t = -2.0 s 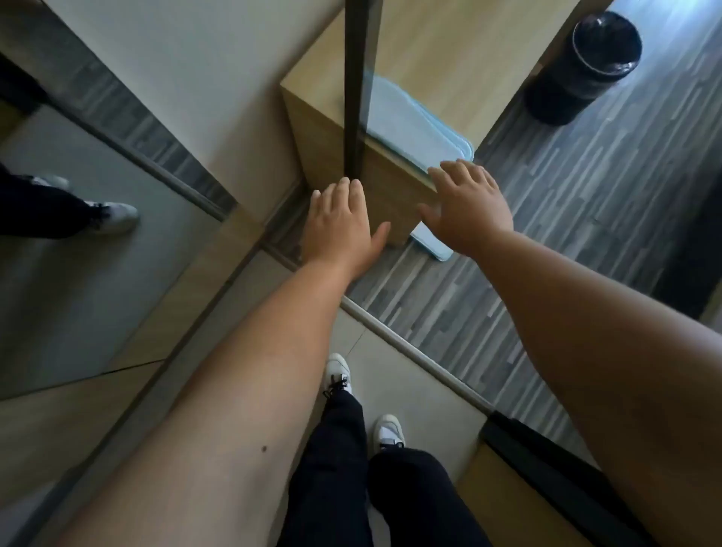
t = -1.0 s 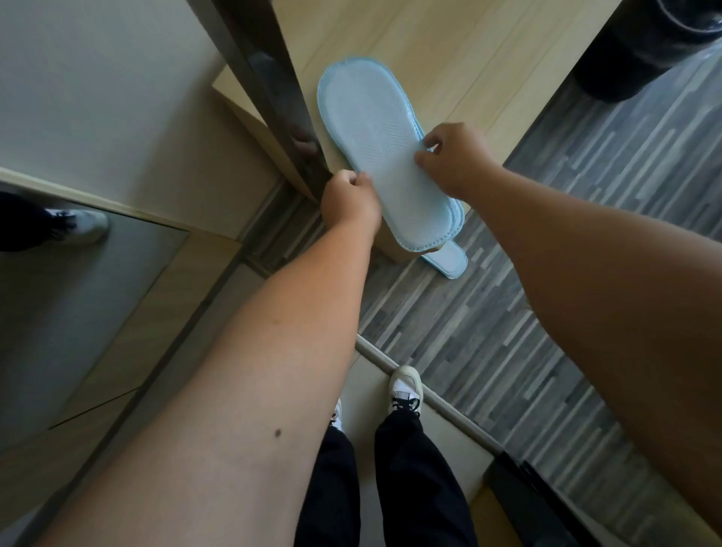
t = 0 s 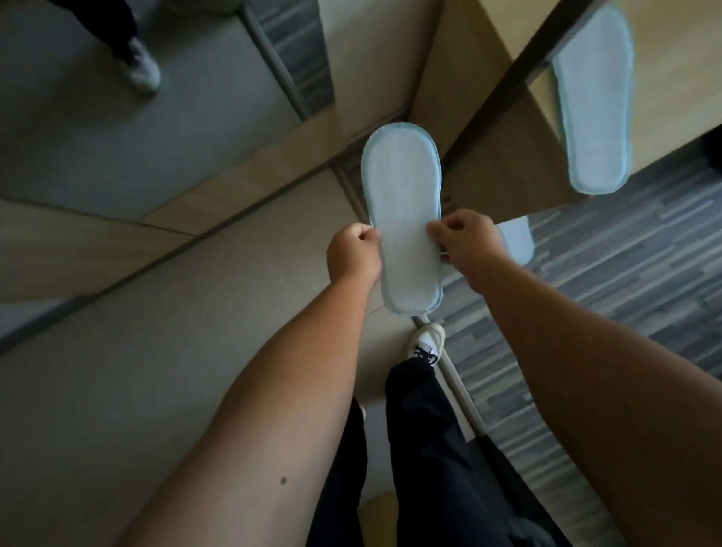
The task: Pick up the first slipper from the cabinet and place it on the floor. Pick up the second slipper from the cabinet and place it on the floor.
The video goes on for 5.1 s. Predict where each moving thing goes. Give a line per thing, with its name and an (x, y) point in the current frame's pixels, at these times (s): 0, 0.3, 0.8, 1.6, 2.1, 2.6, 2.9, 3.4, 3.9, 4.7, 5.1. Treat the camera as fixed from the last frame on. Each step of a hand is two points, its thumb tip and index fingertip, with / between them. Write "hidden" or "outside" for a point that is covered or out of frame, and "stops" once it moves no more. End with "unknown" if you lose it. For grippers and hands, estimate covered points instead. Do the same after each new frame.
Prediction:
blue slipper with white sole: (404, 219) (303, 244) (309, 240) (339, 228) (342, 214) (341, 215) (335, 200) stops
left hand: (375, 229)/(380, 238) (280, 253)/(284, 260) (297, 244)/(303, 247) (326, 228)/(331, 234) (327, 212)/(328, 221) (318, 213)/(320, 224) (313, 224)/(312, 227) (317, 258)/(305, 225) (368, 246)/(361, 204) (564, 150)/(549, 111) (582, 128)/(561, 124)
right hand: (427, 223)/(434, 233) (325, 243)/(332, 250) (321, 241)/(325, 245) (350, 219)/(353, 224) (351, 202)/(355, 203) (351, 200)/(356, 200) (349, 205)/(354, 197) (342, 248)/(346, 217) (391, 251)/(410, 213) (606, 155)/(637, 127) (620, 109)/(633, 103)

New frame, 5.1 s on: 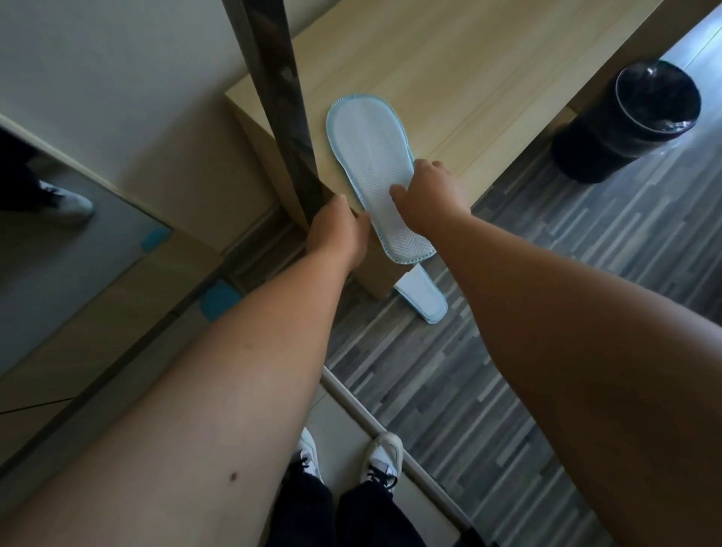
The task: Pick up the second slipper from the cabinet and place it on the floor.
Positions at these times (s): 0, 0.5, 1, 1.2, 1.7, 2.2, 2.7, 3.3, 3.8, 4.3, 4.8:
blue slipper with white sole: (379, 178) (391, 210) (347, 301) (282, 350) (115, 412) (106, 454) (183, 390) (195, 368) (194, 369) stops
left hand: (366, 209)/(353, 208) (358, 206)/(359, 216) (314, 300)/(319, 316) (250, 352)/(254, 361) (85, 415)/(94, 412) (71, 456)/(96, 455) (158, 394)/(169, 396) (171, 376)/(176, 377) (167, 378)/(172, 380) (163, 416)/(161, 410) (133, 435)/(110, 412)
right hand: (396, 182)/(413, 172) (425, 212)/(420, 219) (375, 292)/(373, 302) (299, 330)/(301, 333) (118, 404)/(124, 411) (108, 441)/(118, 436) (188, 374)/(192, 376) (196, 352)/(200, 355) (197, 352)/(208, 351) (192, 379)/(202, 363) (162, 410)/(162, 370)

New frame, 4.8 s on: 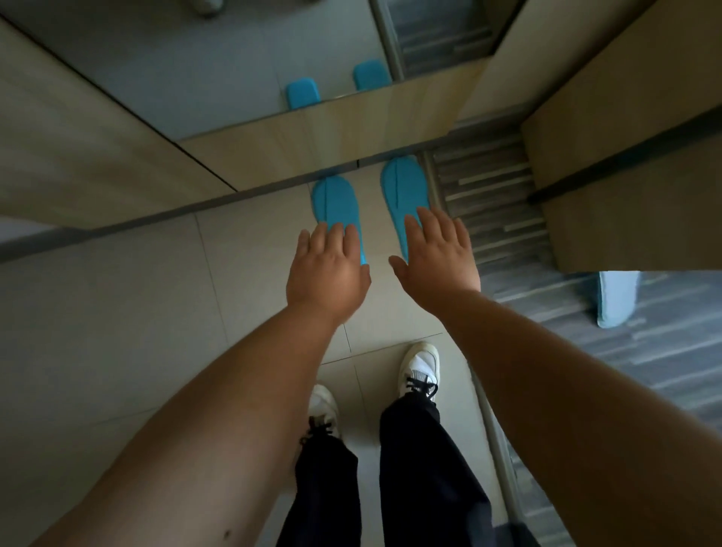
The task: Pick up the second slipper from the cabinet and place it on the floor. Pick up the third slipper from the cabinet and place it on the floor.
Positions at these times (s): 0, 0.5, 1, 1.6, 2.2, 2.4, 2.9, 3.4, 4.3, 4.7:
blue slipper with white sole: (617, 295) (617, 295) (617, 295) (617, 295) (617, 295) (617, 295) (619, 274) (700, 308) (688, 384) (502, 296)
left hand: (363, 263)/(347, 225) (484, 298)/(482, 239) (677, 376)/(678, 321) (688, 349)/(677, 305) (629, 299)/(606, 277) (616, 284)/(600, 279) (612, 277)/(605, 281) (686, 302)/(687, 307) (669, 365)/(668, 377) (470, 287)/(466, 298)
right hand: (391, 256)/(410, 213) (522, 301)/(564, 269) (691, 369)/outside outside (653, 308)/(668, 298) (644, 286)/(655, 278) (637, 296)/(632, 297) outside/(714, 334) (703, 400)/(708, 415) (535, 305)/(532, 318)

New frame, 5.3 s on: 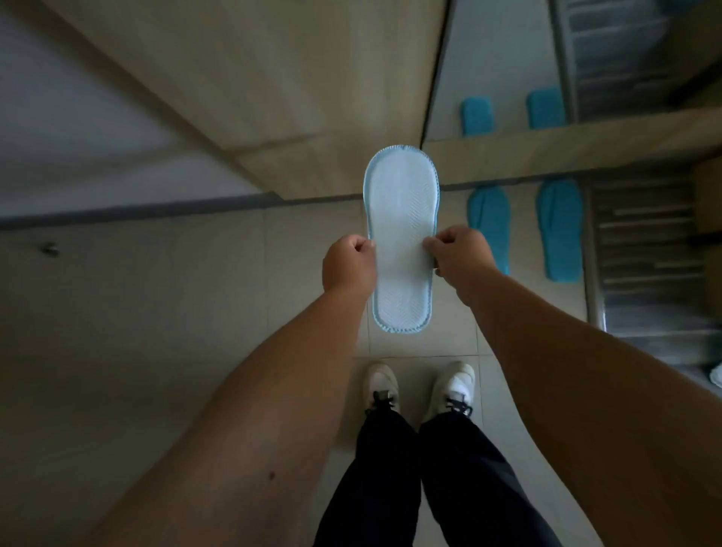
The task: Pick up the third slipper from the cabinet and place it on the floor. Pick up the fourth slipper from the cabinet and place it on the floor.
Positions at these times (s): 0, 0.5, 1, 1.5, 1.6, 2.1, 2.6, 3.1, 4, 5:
blue slipper with white sole: (402, 239) (309, 249) (267, 226) (317, 253) (324, 253) (343, 249) (346, 248) stops
left hand: (369, 242)/(373, 253) (285, 252)/(292, 261) (269, 236)/(278, 236) (299, 249)/(305, 251) (307, 248)/(310, 253) (325, 241)/(327, 244) (326, 241)/(327, 244) (311, 255)/(305, 249) (476, 370)/(491, 324) outside
right hand: (427, 239)/(430, 249) (337, 243)/(339, 244) (273, 254)/(275, 255) (334, 241)/(334, 241) (341, 241)/(342, 245) (358, 239)/(358, 246) (360, 238)/(363, 243) (358, 244)/(366, 260) (509, 391)/(551, 377) outside

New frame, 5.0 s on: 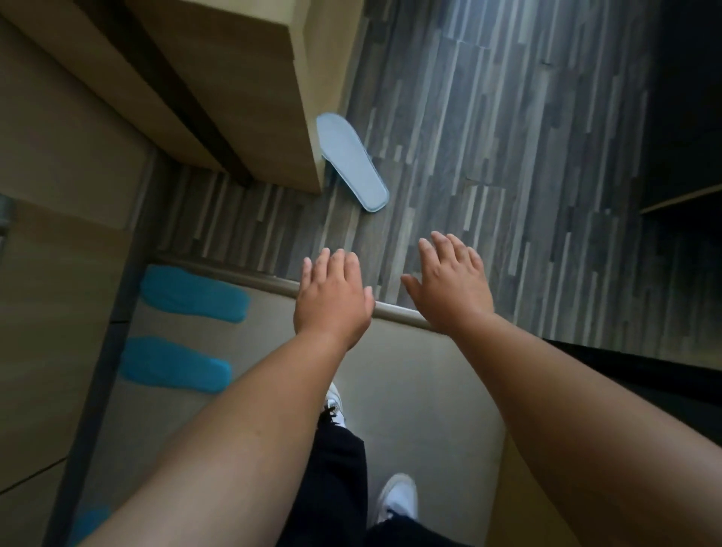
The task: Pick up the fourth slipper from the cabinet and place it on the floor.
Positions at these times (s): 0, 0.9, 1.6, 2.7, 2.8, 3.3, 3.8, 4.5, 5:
blue slipper with white sole: (353, 162) (353, 162) (365, 155) (168, 361) (123, 430) outside outside outside outside
left hand: (365, 285)/(347, 251) (349, 176)/(337, 182) (351, 168)/(352, 178) (146, 391)/(162, 397) (102, 465)/(121, 469) outside outside outside outside
right hand: (405, 272)/(425, 236) (377, 166)/(390, 156) (385, 160)/(388, 166) (191, 335)/(199, 334) (143, 397)/(157, 392) outside outside outside outside

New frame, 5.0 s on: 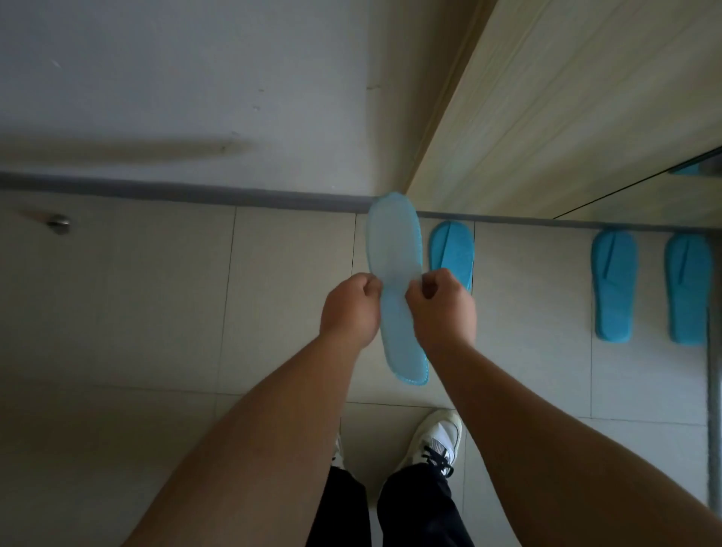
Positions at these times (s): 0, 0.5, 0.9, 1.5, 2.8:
blue slipper with white sole: (398, 289) (396, 298) (391, 305) (376, 280) (374, 273)
left hand: (373, 276)/(379, 285) (371, 284)/(384, 292) (361, 279)/(372, 290) (353, 266)/(354, 270) (356, 263)/(345, 259)
right hand: (415, 279)/(418, 286) (402, 292)/(396, 297) (409, 290)/(409, 292) (392, 267)/(395, 270) (395, 256)/(409, 253)

